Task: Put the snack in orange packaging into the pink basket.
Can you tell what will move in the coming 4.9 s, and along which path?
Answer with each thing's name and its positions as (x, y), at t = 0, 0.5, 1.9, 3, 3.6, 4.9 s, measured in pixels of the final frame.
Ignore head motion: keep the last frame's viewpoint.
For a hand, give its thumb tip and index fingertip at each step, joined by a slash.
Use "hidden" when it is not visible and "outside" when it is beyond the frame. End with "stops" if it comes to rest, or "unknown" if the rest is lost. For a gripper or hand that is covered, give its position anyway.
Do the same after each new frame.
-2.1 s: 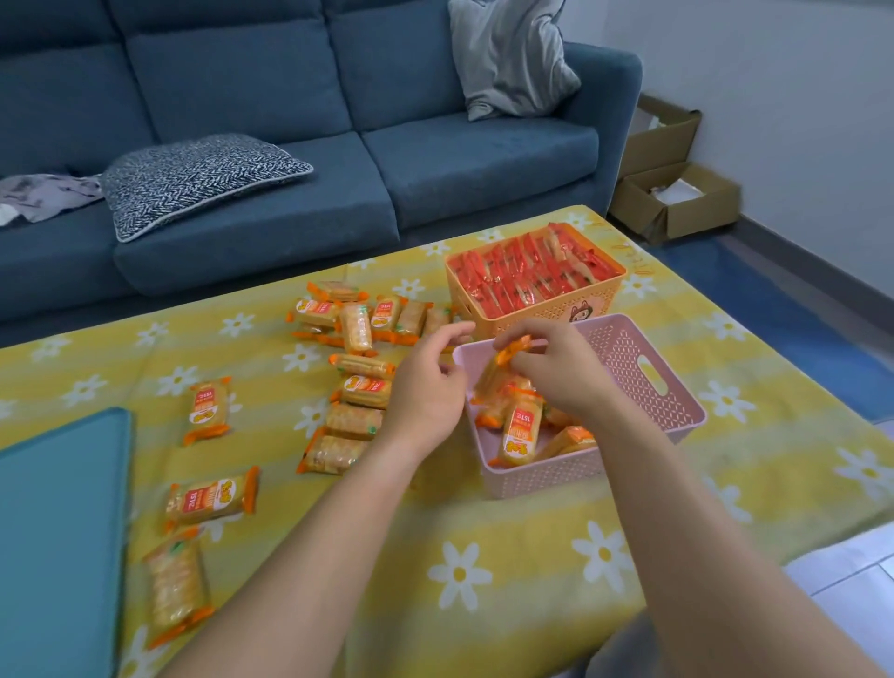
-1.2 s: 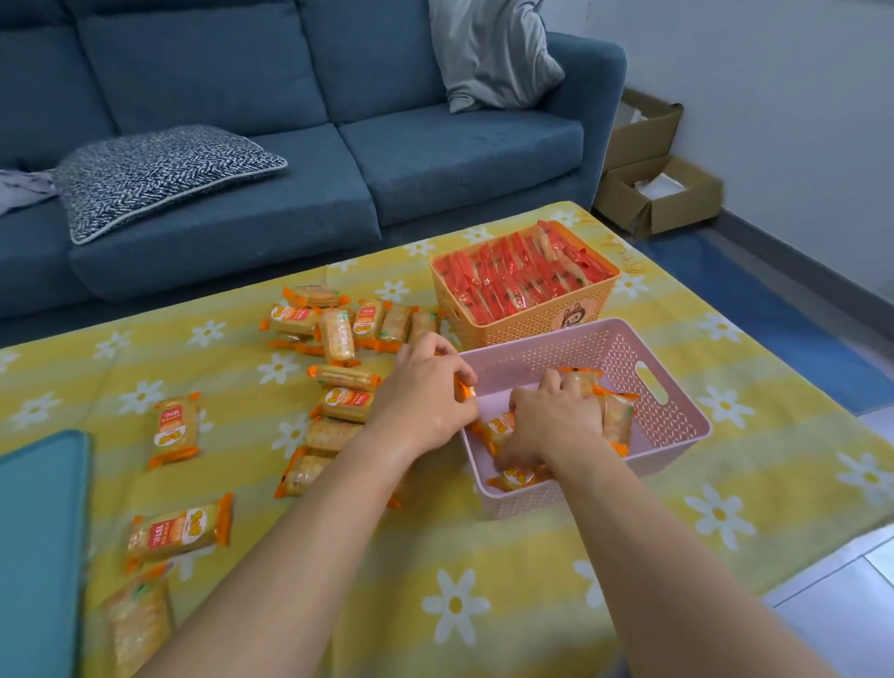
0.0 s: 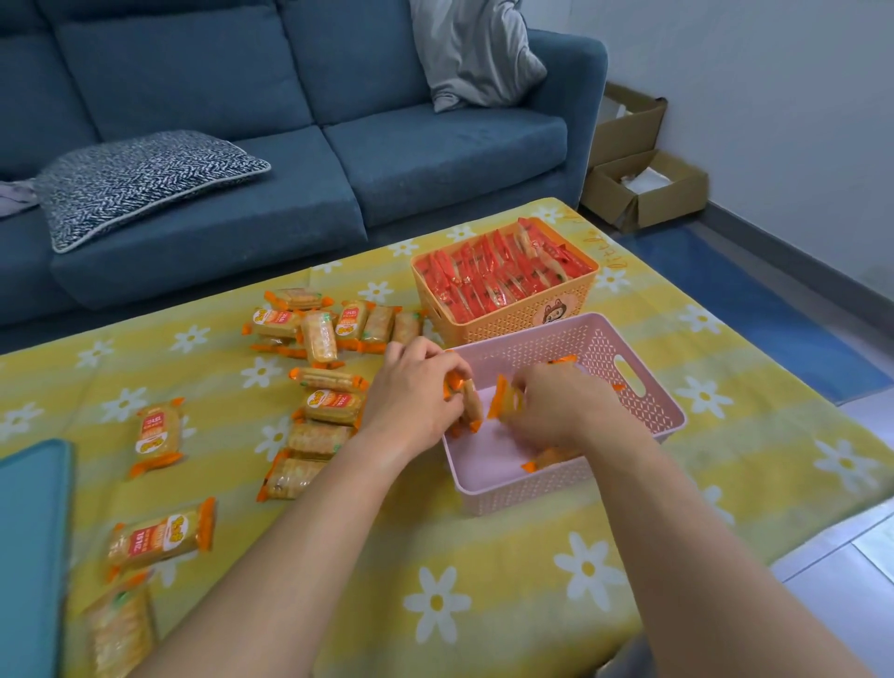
orange snack packet: (508, 400) (489, 382) hidden (474, 389) stops
orange snack packet: hidden hidden (535, 416) (527, 373) (528, 375) (519, 378)
orange snack packet: hidden hidden hidden (563, 381) (564, 349) (543, 375)
orange snack packet: (550, 457) (550, 457) (550, 457) (550, 457) (550, 457) (575, 451)
left hand: (461, 390)/(468, 369) (484, 400)/(492, 363) (484, 394)/(506, 361) (501, 402)/(523, 353) (501, 403)/(521, 354) (563, 448)/(559, 440)
right hand: (505, 402)/(520, 406) (496, 387)/(495, 379) (544, 441)/(551, 404) (571, 384)/(576, 359) (543, 376)/(554, 370) (605, 370)/(586, 358)

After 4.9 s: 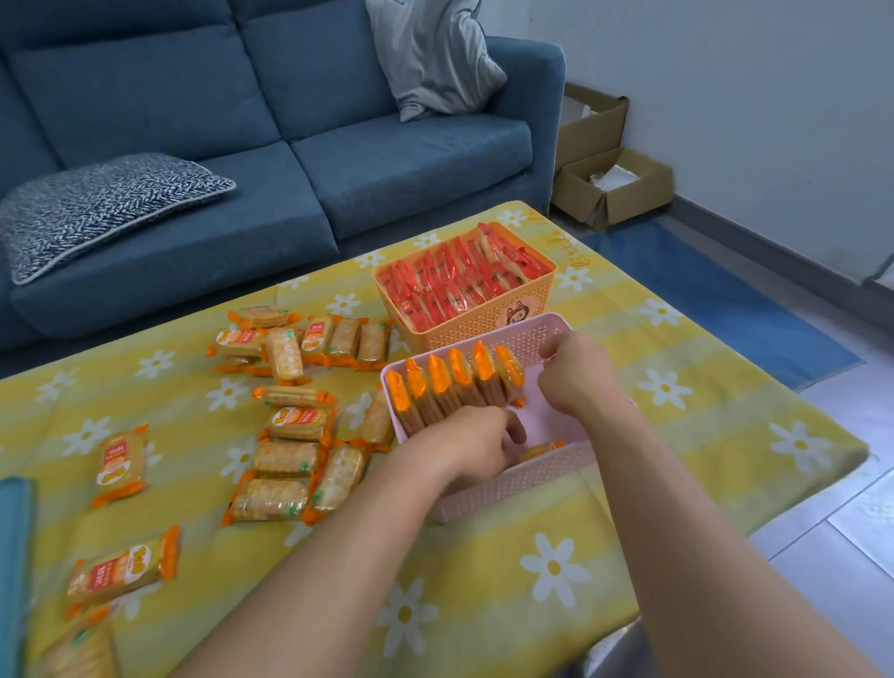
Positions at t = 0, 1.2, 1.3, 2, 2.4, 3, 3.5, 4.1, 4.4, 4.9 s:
orange snack packet: (536, 452) (562, 341) (547, 346) (511, 361) (521, 359) stops
orange snack packet: (80, 651) (80, 651) (80, 651) (80, 651) (80, 651) outside (100, 545) (91, 529) (130, 446) (193, 568)
orange snack packet: (123, 569) (123, 569) (123, 569) (123, 569) (123, 569) (123, 569) (123, 569) (92, 512) (140, 436) (183, 520)
orange snack packet: (120, 464) (120, 464) (120, 464) (120, 464) (120, 464) (120, 464) (120, 464) (120, 464) (159, 487) (229, 528)
orange snack packet: (270, 499) (270, 499) (270, 499) (270, 499) (270, 499) (270, 499) (250, 516) (278, 480) (297, 488) (297, 505)
orange snack packet: (286, 459) (286, 459) (286, 459) (286, 459) (286, 459) (286, 459) (274, 475) (286, 458) (292, 450) (297, 468)
orange snack packet: (300, 424) (300, 424) (300, 424) (300, 424) (300, 424) (300, 424) (300, 424) (286, 430) (282, 415) hidden
orange snack packet: (338, 479) (338, 479) (338, 479) hidden hidden (321, 479) (230, 521) hidden hidden hidden
left hand: (524, 449)/(522, 441) (489, 344)/(505, 344) (490, 365)/(513, 362) (395, 384)/(417, 380) (214, 550)/(223, 509) (120, 636)/(55, 589) (92, 563)/(80, 540) (120, 524)/(90, 527) (167, 446)/(130, 439) (213, 513)/(181, 517)
right hand: (561, 369)/(544, 358) (561, 342)/(562, 327) (545, 341)/(548, 330) (529, 352)/(519, 324) (303, 528)/(304, 481) (334, 505)/(346, 454) (226, 541)/(240, 497) (262, 515)/(263, 467) (245, 495)/(262, 436) (271, 537)/(292, 462)

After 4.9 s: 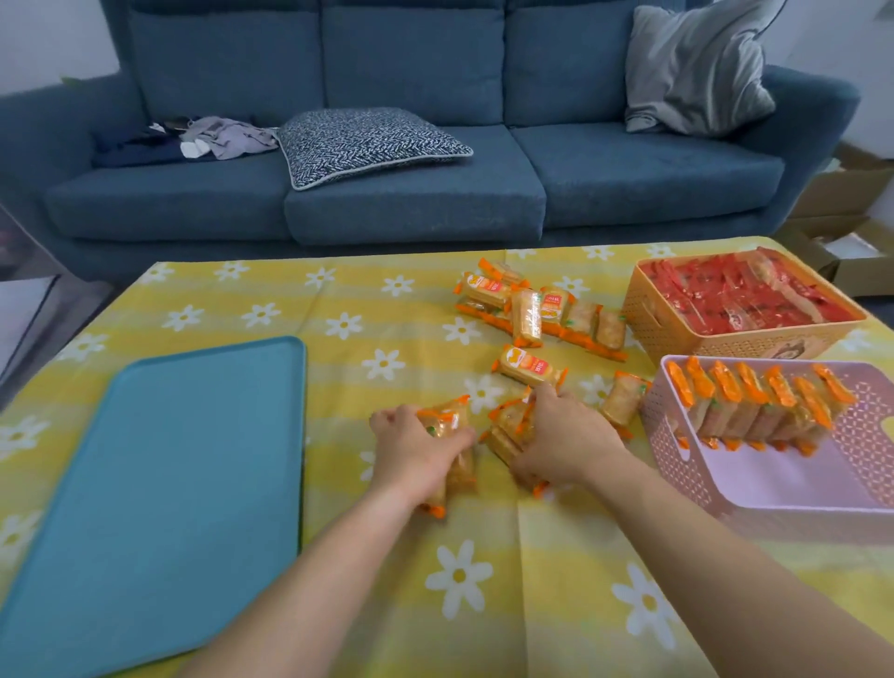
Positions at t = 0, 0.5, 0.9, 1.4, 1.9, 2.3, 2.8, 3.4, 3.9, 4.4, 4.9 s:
orange snack packet: (434, 468) (514, 512) hidden hidden hidden hidden hidden hidden hidden hidden hidden
orange snack packet: (444, 424) (510, 456) hidden hidden hidden hidden hidden hidden hidden hidden hidden
bunch of orange snack packets: hidden (572, 475) outside outside stops
left hand: (475, 428)/(431, 420) (513, 406)/(530, 416) (886, 352)/(795, 321) (759, 421)/(778, 414) (784, 400)/(823, 389) (869, 382)/(892, 384) (823, 399)/(826, 378) (812, 386)/(819, 389) (784, 427)/(813, 421) (759, 431)/(755, 419) (724, 417)/(727, 412)
right hand: (518, 471)/(539, 411) (531, 447)/(533, 435) (860, 424)/(844, 355) outside outside/(868, 435) outside/(876, 437) outside (869, 400)/(856, 410) (885, 389)/(858, 396) (796, 471)/(810, 470) (848, 407)/(875, 424)

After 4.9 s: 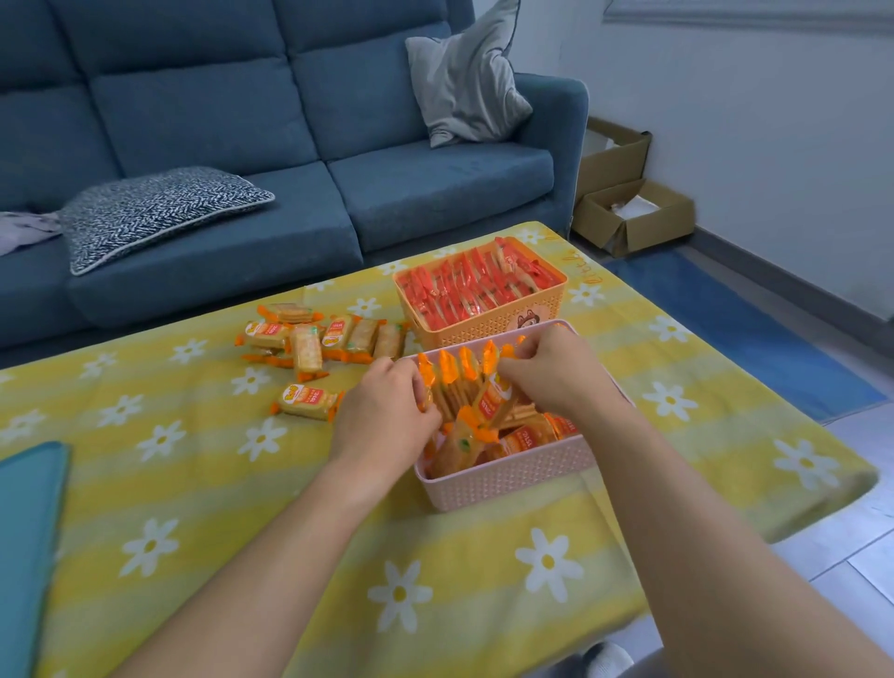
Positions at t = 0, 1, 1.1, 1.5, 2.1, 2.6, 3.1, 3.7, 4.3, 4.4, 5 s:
left hand: (428, 404)/(418, 402) (436, 396)/(421, 390) (430, 405)/(437, 382) (443, 422)/(448, 400) (432, 423)/(440, 398) (456, 420)/(466, 397) (455, 416)/(464, 397) (454, 416)/(463, 396) (482, 429)/(475, 377) (481, 428)/(479, 374) (471, 414)/(481, 393)
right hand: (511, 369)/(525, 378) (488, 395)/(455, 398) (485, 399)/(453, 389) (479, 413)/(495, 395) (497, 400)/(510, 387) (509, 410)/(505, 407) (511, 405)/(515, 395) (489, 444)/(510, 436) (501, 413)/(497, 374) (495, 413)/(494, 378) (499, 437)/(544, 434)

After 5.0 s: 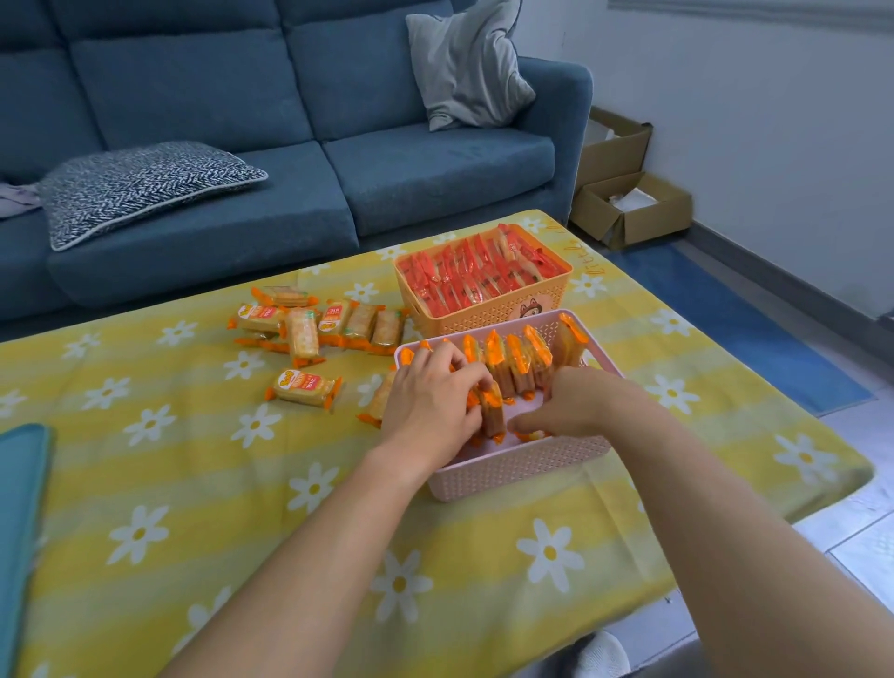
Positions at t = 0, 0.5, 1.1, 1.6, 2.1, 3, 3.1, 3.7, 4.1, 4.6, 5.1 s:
orange snack packet: (379, 401) (379, 401) (379, 401) (379, 401) (379, 401) (379, 401) (379, 401) (379, 401) (381, 386) (333, 386) hidden
left hand: (475, 404)/(485, 383) (477, 407)/(485, 383) (482, 411)/(483, 383) (506, 409)/(490, 363) (497, 402)/(508, 380) (505, 395)/(508, 379) (503, 398)/(507, 381) (343, 404)/(375, 396) (288, 432)/(311, 378) (293, 395)/(279, 380) (267, 276)/(258, 290)
right hand: (504, 427)/(548, 425) (558, 363)/(554, 375) (523, 375)/(539, 383) (505, 405)/(525, 364) (533, 411)/(553, 402) (527, 387)/(543, 379) (540, 381)/(547, 378) (478, 352)/(472, 366) (344, 436)/(362, 398) (340, 397)/(359, 380) (321, 297)/(353, 296)

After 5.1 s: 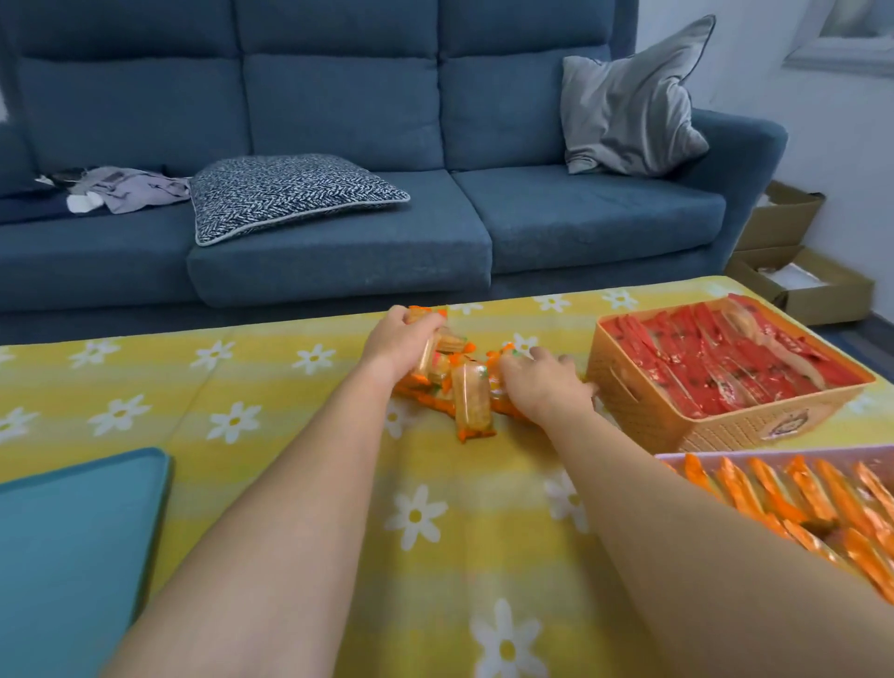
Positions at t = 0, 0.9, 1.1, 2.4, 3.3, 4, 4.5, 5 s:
bunch of orange snack packets: (468, 375) (411, 664) outside outside outside (881, 591) outside outside
left hand: (444, 315)/(424, 329) outside/(363, 593) outside/(333, 586) outside outside/(389, 647) (877, 574)/(739, 467) outside/(883, 444) (881, 625)/(818, 546)
right hand: (506, 352)/(529, 352) outside/(461, 619) outside/(457, 623) (487, 651)/(549, 580) outside/(422, 651) outside/(891, 488) outside outside

